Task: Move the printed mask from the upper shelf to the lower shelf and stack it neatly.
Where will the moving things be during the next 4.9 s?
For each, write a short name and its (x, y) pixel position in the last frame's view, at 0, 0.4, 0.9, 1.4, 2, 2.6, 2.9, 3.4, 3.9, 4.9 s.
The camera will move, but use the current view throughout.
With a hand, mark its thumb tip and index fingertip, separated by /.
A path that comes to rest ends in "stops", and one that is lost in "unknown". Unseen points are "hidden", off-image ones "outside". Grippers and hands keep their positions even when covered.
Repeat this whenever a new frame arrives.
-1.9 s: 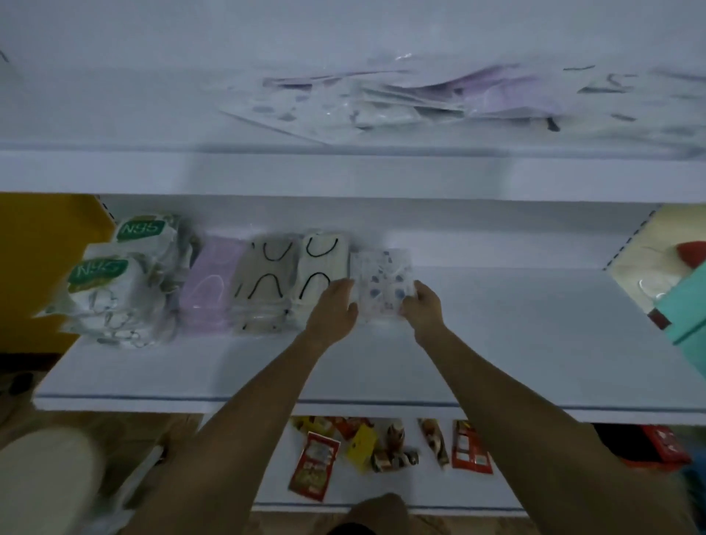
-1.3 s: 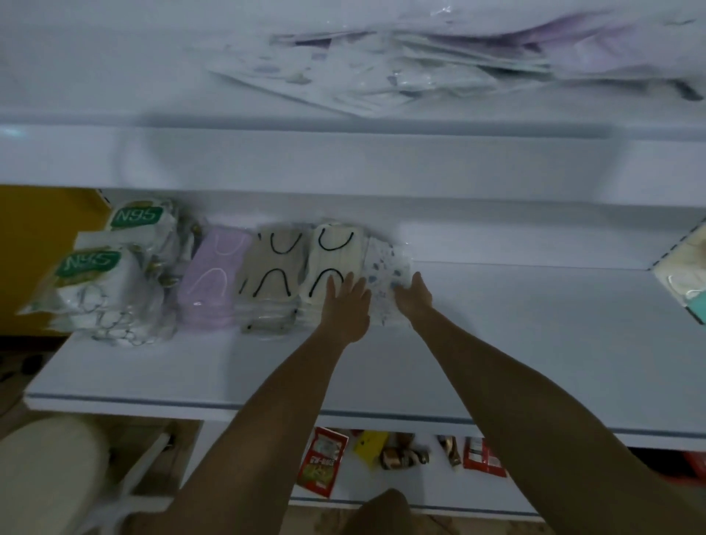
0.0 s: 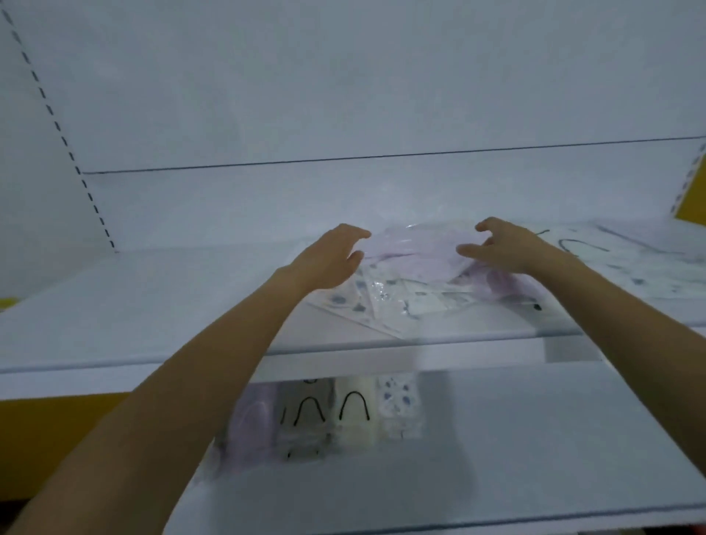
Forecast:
pink mask packs: (425, 254) (427, 249) (360, 243) (346, 219) (322, 221) (320, 203) (337, 211) (371, 215) (396, 206) (401, 214)
left hand: (360, 249)/(366, 229) (383, 261)/(373, 240) (344, 221)/(358, 190) (333, 210)/(321, 173) (313, 204)/(303, 190) (305, 201)/(302, 176) (325, 199)/(322, 186) (354, 215)/(356, 194) (372, 202)/(378, 173) (394, 178)/(393, 187)
right hand: (455, 247)/(474, 228) (460, 255)/(468, 213) (482, 194)/(473, 169) (384, 212)/(405, 197) (414, 200)/(413, 177) (426, 249)/(453, 234) (447, 211)/(438, 184) (425, 194)/(431, 180) (497, 242)/(500, 216) (479, 159)/(484, 130)

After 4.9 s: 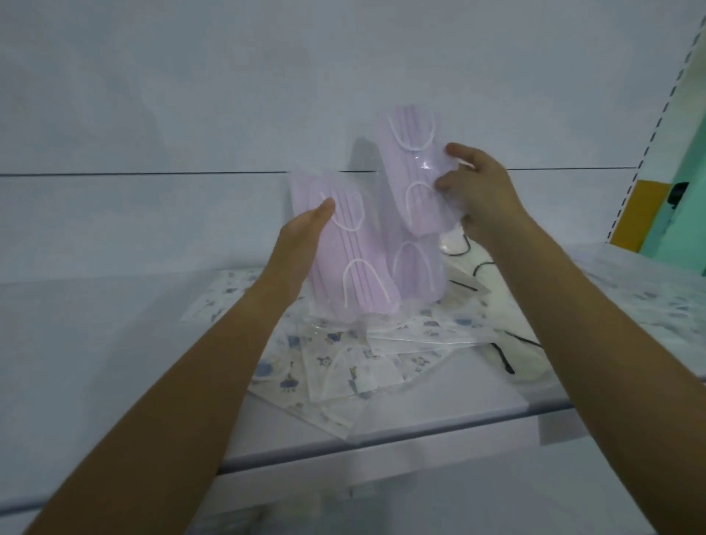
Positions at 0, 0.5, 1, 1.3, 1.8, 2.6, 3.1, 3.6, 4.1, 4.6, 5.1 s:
pink mask packs: (346, 246) (320, 243) (334, 240) (318, 249) (242, 241) (269, 208) outside outside (144, 483) (163, 470) outside
left hand: (338, 202)/(338, 212) (285, 188)/(319, 208) (298, 233)/(271, 186) (302, 234)/(273, 207) (226, 245)/(208, 209) (270, 188)/(240, 164) outside outside (116, 522)/(117, 492) (143, 498)/(134, 478) outside
right hand: (437, 184)/(442, 150) (417, 151)/(423, 116) (381, 225)/(392, 197) (356, 243)/(360, 218) (402, 285)/(397, 252) (317, 194)/(294, 147) outside outside (163, 525)/(174, 474) (208, 496)/(207, 482) outside

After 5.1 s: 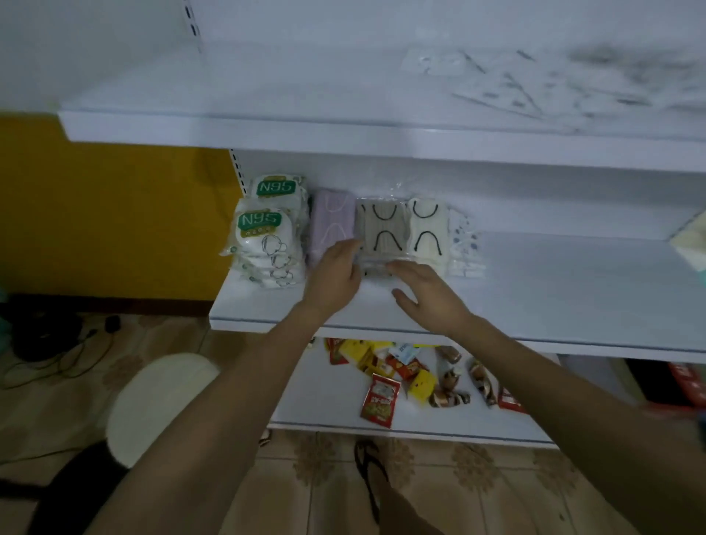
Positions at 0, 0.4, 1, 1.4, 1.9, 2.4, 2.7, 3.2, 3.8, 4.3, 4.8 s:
printed white mask packs: (507, 85) (507, 85) (507, 85) (507, 85) (590, 14) (485, 20) (464, 23) (485, 14) (447, 2) (502, 48) (448, 14)
left hand: (354, 264)/(356, 243) (535, 181)/(528, 155) (535, 116)/(503, 88) (506, 88)/(487, 62) outside outside (456, 3)/outside outside outside (507, 20)/(509, 4) outside
right hand: (392, 292)/(387, 272) (589, 182)/(573, 134) (619, 87)/(607, 67) (579, 107)/(560, 63) outside (557, 11)/(566, 11) (554, 86)/(554, 57) outside outside outside (525, 80)/(545, 47)

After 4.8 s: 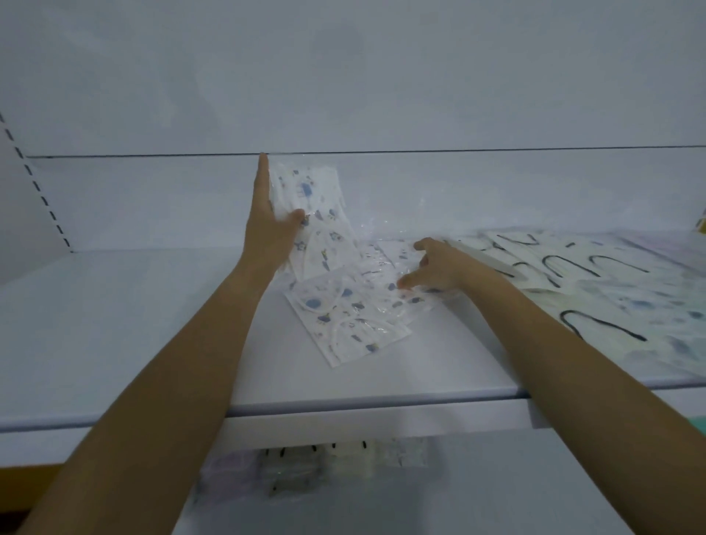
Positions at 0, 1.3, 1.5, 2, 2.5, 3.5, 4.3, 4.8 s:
printed white mask packs: (314, 224) (299, 210) (279, 217) (297, 220) (274, 224) (237, 218) (255, 226) (254, 226)
left hand: (302, 213)/(260, 150) (279, 195)/(266, 161) (250, 196)/(231, 148) (268, 177)/(275, 172) (261, 197)/(256, 177) (215, 186)/(225, 185) (240, 220)/(234, 185) (236, 221)/(232, 186)
right hand: (396, 283)/(413, 245) (320, 179)/(333, 131) (341, 332)/(349, 263) (347, 215)/(363, 172) (272, 214)/(323, 190) (337, 211)/(329, 175) (370, 247)/(362, 234) (348, 268)/(388, 249)

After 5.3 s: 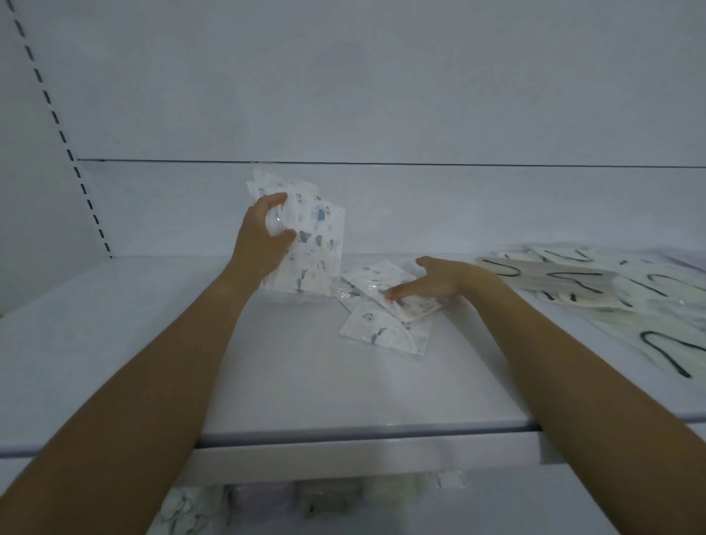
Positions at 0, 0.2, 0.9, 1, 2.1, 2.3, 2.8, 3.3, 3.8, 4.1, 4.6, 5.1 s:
printed white mask packs: (304, 235) (306, 236) (296, 235) (293, 232) (272, 230) (272, 232) (255, 231) (528, 337) hidden outside (505, 452) (497, 443)
left hand: (290, 232)/(285, 196) (290, 233)/(287, 197) (283, 231)/(279, 195) (280, 228)/(276, 192) (255, 224)/(257, 194) (255, 227)/(258, 198) (249, 227)/(245, 192) (402, 255)/(388, 232) outside outside (433, 423)/(421, 388) (467, 426)/(426, 404)
right hand: (386, 290)/(418, 258) (379, 292)/(408, 253) (400, 303)/(405, 264) (404, 284)/(407, 246) (396, 275)/(403, 270) (375, 297)/(398, 288) (375, 294)/(393, 244) (434, 267)/(518, 165) outside outside (533, 489)/(527, 464) (542, 521)/(531, 498)

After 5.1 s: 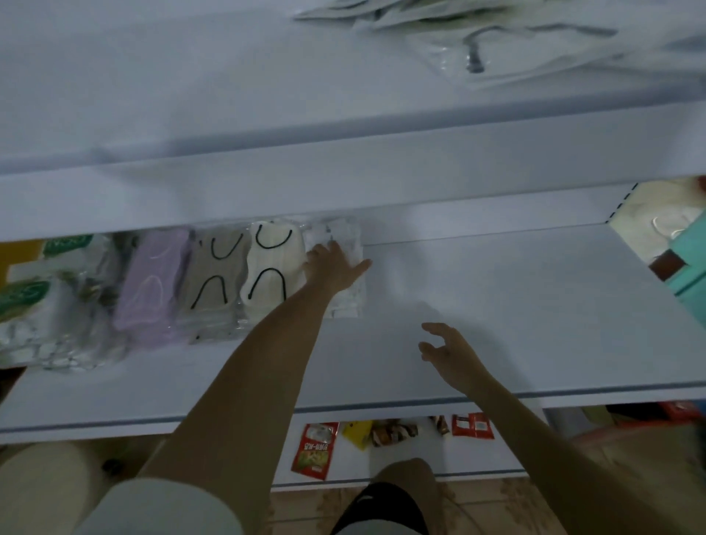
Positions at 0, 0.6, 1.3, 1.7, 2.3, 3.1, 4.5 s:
printed white mask packs: (338, 263) (333, 283) stops
grey mask pack with black loops: (353, 9) (353, 9) (353, 9) (353, 9) (353, 9) outside outside
left hand: (365, 259)/(328, 241) (365, 277)/(327, 248) unknown
right hand: (419, 342)/(420, 323) (426, 371)/(427, 337) unknown

